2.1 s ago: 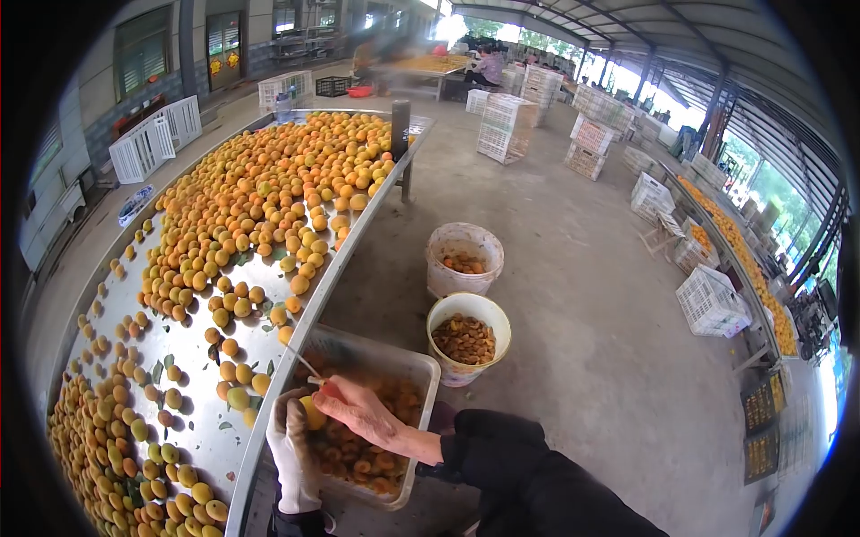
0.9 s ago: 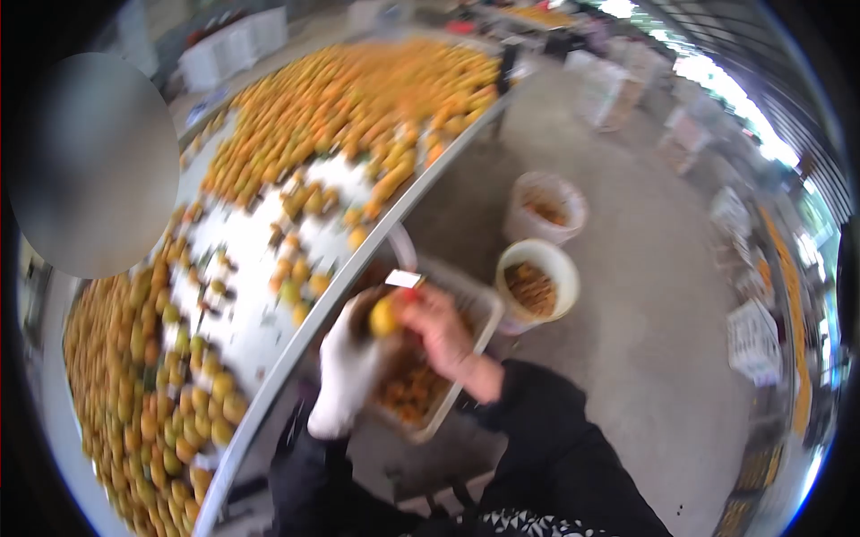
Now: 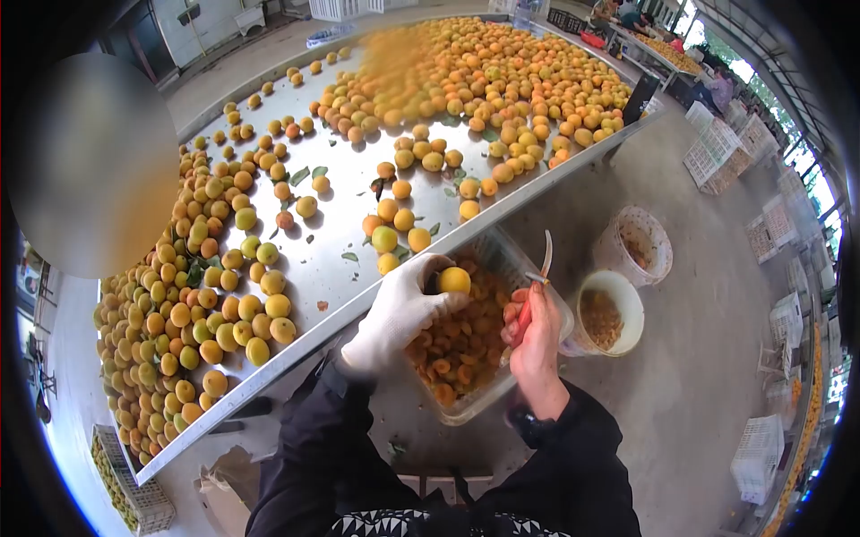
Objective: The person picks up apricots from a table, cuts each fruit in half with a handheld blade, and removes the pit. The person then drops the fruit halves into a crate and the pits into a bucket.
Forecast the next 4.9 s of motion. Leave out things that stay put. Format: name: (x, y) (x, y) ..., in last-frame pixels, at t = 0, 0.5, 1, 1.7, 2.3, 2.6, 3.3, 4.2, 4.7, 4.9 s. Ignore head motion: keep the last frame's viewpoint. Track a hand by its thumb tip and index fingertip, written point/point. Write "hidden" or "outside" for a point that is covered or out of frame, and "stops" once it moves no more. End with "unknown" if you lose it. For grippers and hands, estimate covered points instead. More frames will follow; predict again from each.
red-handled curved pitting knife: (535, 283) (529, 284) (494, 292) (404, 356) (392, 379) (389, 383) (369, 417) outside (350, 526) (331, 507)
yellow apricot: hidden hidden hidden hidden hidden hidden (175, 351) outside (311, 517) (298, 500)
left hand: (466, 298)/(456, 263) (408, 138)/(406, 133) (141, 363)/(136, 360) (157, 353)/(142, 344) (181, 348)/(176, 329) (154, 309)/(152, 295) (172, 367)/(169, 324) outside/(304, 517) outside/(297, 500) (322, 517)/(283, 485)
right hand: (541, 282)/(521, 295) (534, 281)/(516, 295) (496, 286)/(485, 300) (407, 354)/(402, 366) (393, 382)/(388, 391) (390, 386)/(384, 393) (360, 432)/(370, 433) outside (344, 535)/(345, 525) (327, 517)/(329, 508)

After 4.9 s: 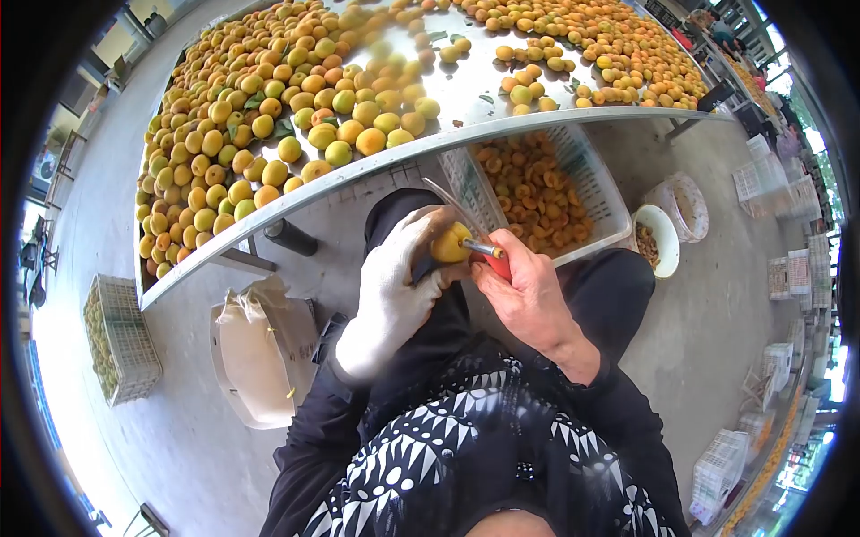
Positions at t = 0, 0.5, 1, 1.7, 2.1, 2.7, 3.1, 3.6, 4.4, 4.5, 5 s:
red-handled curved pitting knife: (489, 252) (484, 222) (420, 213) (419, 214) (421, 211) (417, 209) (433, 221) (540, 266) (561, 288) (562, 285) (531, 263)
yellow apricot: (450, 242) (399, 213) (392, 209) (392, 207) (393, 204) (388, 203) (409, 227) (466, 232) (543, 216) (542, 215) (519, 203)
left hand: (465, 272)/(446, 215) (416, 237)/(397, 196) (409, 229)/(385, 191) (404, 223)/(385, 188) (405, 222)/(387, 185) (405, 222)/(381, 187) (426, 248)/(401, 202) (488, 273)/(453, 192) (563, 267)/(530, 173) (561, 267)/(529, 174) (542, 234)/(502, 168)
right hand: (476, 268)/(484, 254) (468, 232)/(481, 227) (420, 228)/(425, 213) (427, 222)/(429, 211) (428, 217)/(432, 207) (422, 218)/(426, 206) (441, 217)/(450, 258) (541, 279)/(533, 278) (550, 299)/(560, 290) (552, 293)/(561, 287) (519, 278)/(533, 274)

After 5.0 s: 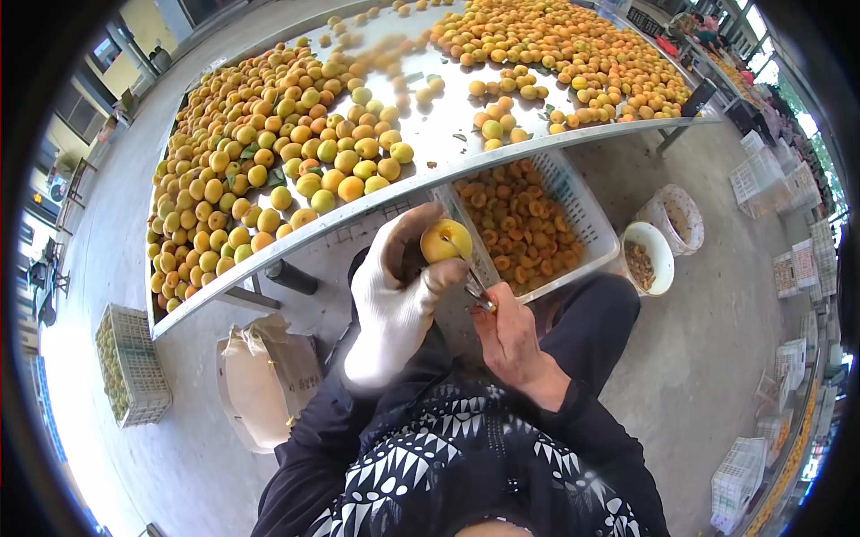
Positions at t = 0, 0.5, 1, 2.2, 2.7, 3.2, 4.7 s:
red-handled curved pitting knife: (482, 295) (473, 282) (473, 274) (479, 260) (498, 219) (487, 227) (628, 231)
yellow apricot: (446, 243) (445, 236) (450, 229) (453, 220) hidden hidden (502, 256)
left hand: (467, 270)/(433, 213) (419, 213)/(453, 219) (427, 203)/(453, 211) (421, 192)/(458, 207) (483, 220)/(480, 234) (460, 219)/(477, 235) (472, 212)/(513, 239)
right hand: (470, 310)/(484, 305) (464, 294)/(483, 294) (466, 285)/(486, 287) (481, 267)/(493, 270) (503, 208)/(484, 232) (475, 222)/(487, 248) (618, 200)/(598, 247)

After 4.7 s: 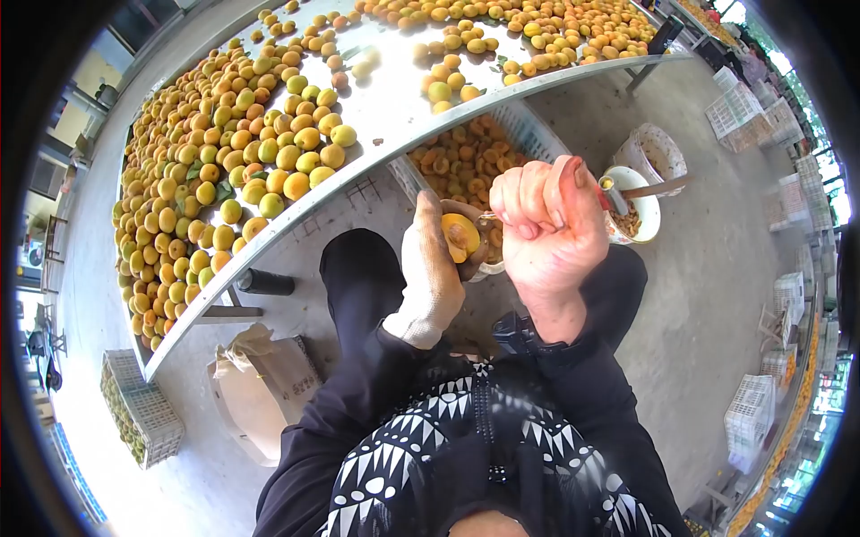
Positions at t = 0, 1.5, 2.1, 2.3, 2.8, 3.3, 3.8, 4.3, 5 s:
red-handled curved pitting knife: (602, 196) (563, 192) (538, 185) (458, 249) (464, 270) (683, 184) (586, 188) (503, 244) (487, 251)
yellow apricot: (458, 236) (453, 237) (434, 227) (446, 232) hidden hidden hidden hidden hidden
left hand: (415, 192)/(468, 215) (426, 194)/(460, 218) (402, 184)/(449, 212) (420, 201)/(455, 223) (446, 239)/(471, 256) (493, 227)/(482, 220) (405, 166)/(407, 160) (309, 135)/(305, 124) (278, 187)/(279, 168)
right hand: (584, 158)/(565, 219) (552, 154)/(543, 210) (491, 187)/(489, 198) (455, 252)/(465, 234) (470, 274)/(478, 263) (671, 189)/(680, 185) (567, 198)/(565, 200) (481, 264)/(481, 265) (469, 273)/(469, 273)

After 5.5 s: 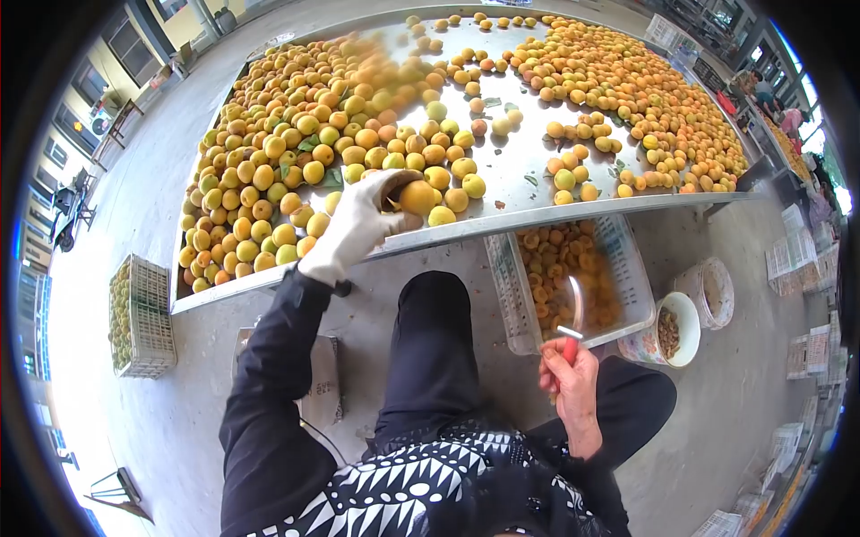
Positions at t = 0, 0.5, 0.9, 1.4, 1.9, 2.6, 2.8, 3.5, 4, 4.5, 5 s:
red-handled curved pitting knife: (571, 340) (566, 291) (565, 336) (548, 359) (542, 358) (528, 354) (508, 347) (468, 339) (476, 328) (458, 330) (470, 323)
orange-yellow apricot: (417, 199) (521, 300) (513, 291) (521, 297) (514, 293) (499, 298) (476, 294) (442, 292) (458, 288) (447, 293) (457, 290)
left hand: (423, 226)/(419, 181) (528, 349)/(527, 275) (537, 337)/(517, 263) (548, 351)/(516, 267) (536, 339)/(509, 261) (512, 338)/(494, 274) (492, 331)/(468, 272) (457, 309)/(431, 270) (447, 276)/(458, 284) (433, 276)/(440, 281) (438, 269)/(456, 292)
right hand: (549, 348)/(546, 349) (548, 309)/(539, 295) (550, 344)/(549, 339) (529, 368)/(542, 352) (523, 366)/(537, 357) (511, 357)/(522, 354) (491, 351)/(504, 348) (455, 349)/(473, 348) (463, 339)/(483, 343) (447, 341)/(466, 346) (459, 332)/(476, 338)

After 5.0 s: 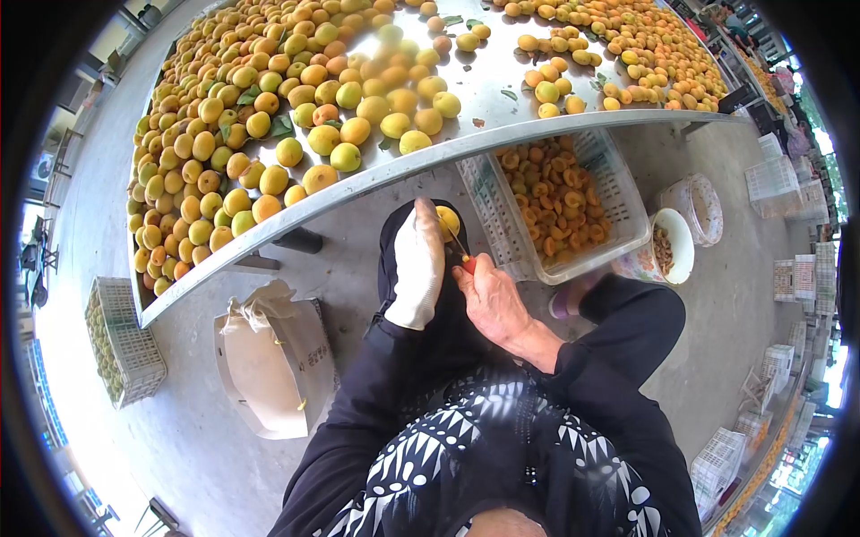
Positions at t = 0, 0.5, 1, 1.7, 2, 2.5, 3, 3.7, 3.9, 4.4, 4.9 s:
red-handled curved pitting knife: (466, 259) (469, 255) (476, 252) (509, 275) (532, 203) (544, 207) (554, 218) (655, 260) (663, 276) (660, 293) (629, 307)
orange-yellow apricot: (445, 223) (442, 218) (448, 214) (452, 213) hidden hidden hidden (622, 273) (634, 274) (645, 286) (607, 295)
apricot half without pit: hidden hidden hidden hidden hidden hidden hidden (571, 213) (631, 194) hidden hidden
left hand: (422, 201)/(446, 225) (410, 193)/(445, 215) (416, 190)/(457, 214) (424, 181)/(459, 205) (521, 215)/(517, 213) (507, 194)/(529, 209) (518, 193)/(540, 209) (579, 182)/(578, 190) (639, 197)/(623, 170) (625, 301)/(658, 272) (590, 302)/(617, 278)
right hand: (455, 271)/(475, 275) (464, 265)/(486, 267) (470, 261)/(489, 260) (504, 265)/(515, 271) (521, 197)/(503, 224) (526, 201)/(544, 226) (547, 209)/(559, 224) (655, 261)/(633, 252) (657, 272)/(644, 263) (656, 288)/(643, 292) (619, 314)/(625, 323)

